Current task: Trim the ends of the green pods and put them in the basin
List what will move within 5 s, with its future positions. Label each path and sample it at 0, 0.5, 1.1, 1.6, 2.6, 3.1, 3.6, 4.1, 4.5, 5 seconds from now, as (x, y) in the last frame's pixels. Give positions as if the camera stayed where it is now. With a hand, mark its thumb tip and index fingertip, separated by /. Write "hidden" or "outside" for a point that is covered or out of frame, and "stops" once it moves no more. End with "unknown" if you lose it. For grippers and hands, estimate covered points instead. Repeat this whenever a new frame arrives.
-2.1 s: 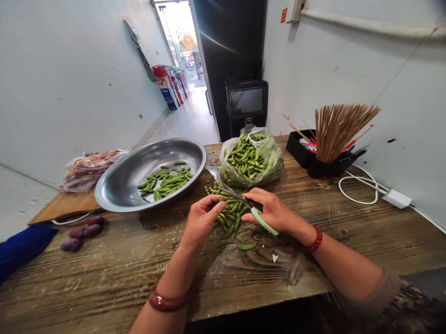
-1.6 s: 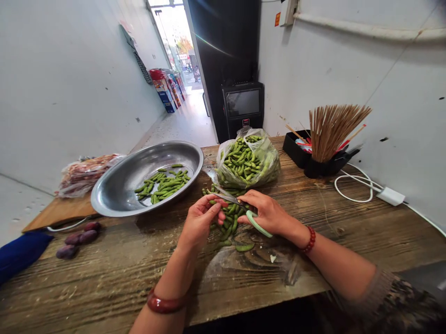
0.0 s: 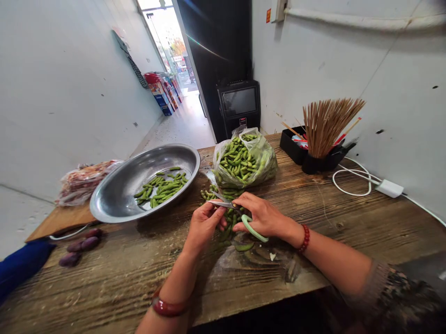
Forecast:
handful of green pods: (214, 211) (214, 211) (206, 206) (212, 209) (215, 212) (214, 210) (221, 214) (216, 206) (212, 209) (213, 210)
left hand: (227, 208)/(228, 206) (227, 207)/(227, 208) (213, 202)/(208, 200) (222, 206)/(220, 205) (226, 209)/(226, 209) (219, 205)/(220, 203) (231, 213)/(233, 213) (221, 206)/(221, 202) (222, 204)/(224, 204) (225, 206)/(226, 206)
right hand: (235, 231)/(232, 206) (235, 227)/(233, 209) (235, 226)/(232, 203) (235, 228)/(233, 205) (235, 231)/(232, 208) (235, 215)/(236, 202) (236, 214)/(235, 198) (236, 219)/(234, 202) (237, 228)/(232, 204) (236, 226)/(233, 208)

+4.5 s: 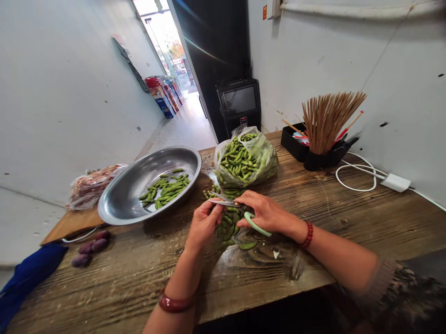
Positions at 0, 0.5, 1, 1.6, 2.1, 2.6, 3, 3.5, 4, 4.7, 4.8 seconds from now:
handful of green pods: (214, 209) (215, 209) (209, 207) (214, 208) (214, 208) (202, 207) (213, 216) (214, 214) (207, 211) stops
left hand: (224, 204)/(226, 203) (227, 205)/(228, 206) (221, 203)/(220, 202) (222, 205)/(218, 204) (223, 205)/(219, 205) (201, 200)/(198, 200) (224, 217)/(226, 212) (223, 213)/(227, 211) (217, 203)/(217, 204) (220, 205)/(215, 204) (223, 206)/(218, 206)
right hand: (239, 227)/(234, 204) (239, 225)/(235, 207) (238, 219)/(236, 205) (238, 227)/(235, 204) (237, 225)/(235, 205) (238, 216)/(237, 200) (238, 216)/(237, 201) (238, 217)/(236, 201) (238, 217)/(236, 202) (238, 226)/(235, 205) (238, 229)/(234, 207)

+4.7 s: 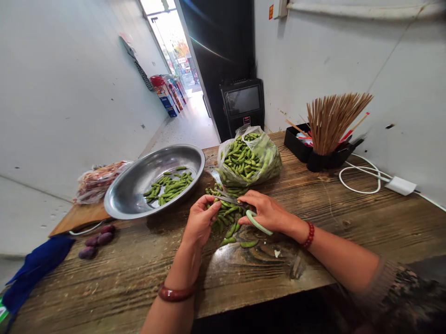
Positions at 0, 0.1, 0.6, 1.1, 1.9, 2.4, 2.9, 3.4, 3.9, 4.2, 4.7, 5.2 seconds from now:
handful of green pods: (210, 206) (212, 206) (214, 207) (214, 208) (212, 206) (214, 209) (214, 208) (215, 209) (213, 213) (222, 214) (213, 208) (212, 210)
left hand: (223, 202)/(218, 202) (225, 203)/(221, 203) (227, 204)/(227, 204) (228, 205)/(230, 204) (224, 203)/(223, 204) (223, 203)/(221, 201) (227, 204)/(227, 203) (228, 206)/(229, 204) (220, 199)/(218, 205) (231, 211)/(233, 210) (225, 202)/(225, 203) (227, 205)/(229, 203)
right hand: (240, 224)/(237, 203) (240, 227)/(236, 205) (240, 223)/(237, 205) (240, 224)/(236, 205) (241, 221)/(238, 206) (240, 226)/(236, 204) (240, 227)/(236, 205) (240, 226)/(236, 207) (240, 212)/(240, 198) (240, 214)/(239, 201) (241, 217)/(239, 201) (242, 224)/(237, 201)

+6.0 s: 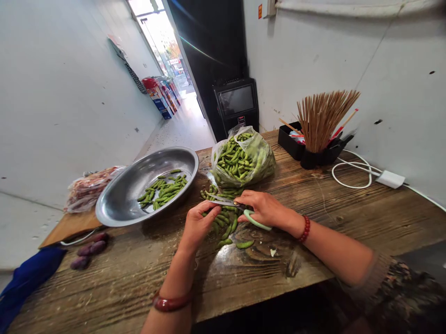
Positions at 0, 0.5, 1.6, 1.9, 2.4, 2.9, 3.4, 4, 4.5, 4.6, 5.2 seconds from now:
handful of green pods: (207, 212) (206, 211) (206, 213) (212, 213) (215, 213) (215, 211) (215, 213) (227, 223) (208, 210) (206, 210) (210, 212)
left hand: (221, 208)/(224, 207) (221, 208)/(219, 205) (212, 201)/(209, 203) (221, 203)/(220, 201) (228, 206)/(228, 205) (221, 204)/(223, 202) (228, 210)/(227, 209) (236, 223)/(236, 226) (221, 206)/(224, 200) (220, 204)/(223, 201) (226, 208)/(223, 208)
right hand: (240, 221)/(235, 205) (239, 220)/(235, 206) (237, 226)/(234, 205) (236, 222)/(234, 204) (235, 225)/(232, 203) (235, 221)/(233, 205) (236, 212)/(236, 198) (237, 213)/(235, 197) (236, 217)/(233, 198) (236, 220)/(232, 200) (236, 228)/(230, 207)

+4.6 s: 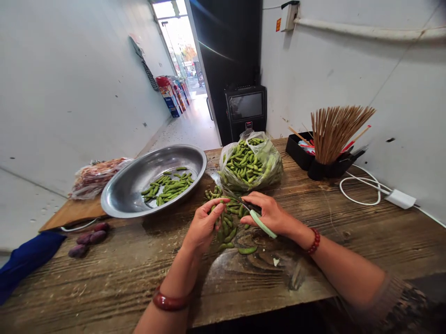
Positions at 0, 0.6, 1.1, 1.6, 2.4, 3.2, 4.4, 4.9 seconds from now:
left hand: (227, 205)/(229, 202) (232, 210)/(229, 210) (233, 211)/(230, 210) (219, 201)/(215, 205) (227, 205)/(222, 209) (212, 197)/(212, 205) (230, 212)/(228, 211) (220, 202)/(217, 201)

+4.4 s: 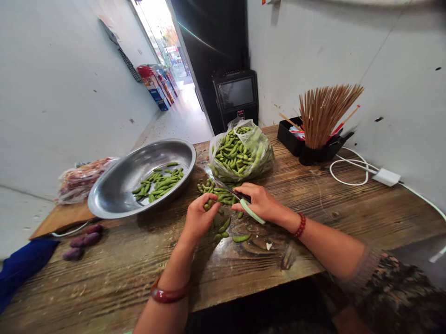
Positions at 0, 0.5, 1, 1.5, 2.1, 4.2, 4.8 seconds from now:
handful of green pods: (208, 205) (200, 207) (204, 207) (202, 206) (207, 204) (139, 166) (155, 183)
left hand: (221, 204)/(220, 203) (210, 196)/(208, 195) (216, 197)/(214, 198) (213, 196)/(211, 196) (217, 197)/(217, 195) (160, 166)/(143, 154) (208, 226)/(225, 215)
right hand: (233, 209)/(231, 195) (231, 218)/(228, 196) (230, 220)/(228, 197) (230, 218)/(229, 200) (232, 216)/(230, 197) (232, 203)/(232, 189) (232, 204)/(232, 191)

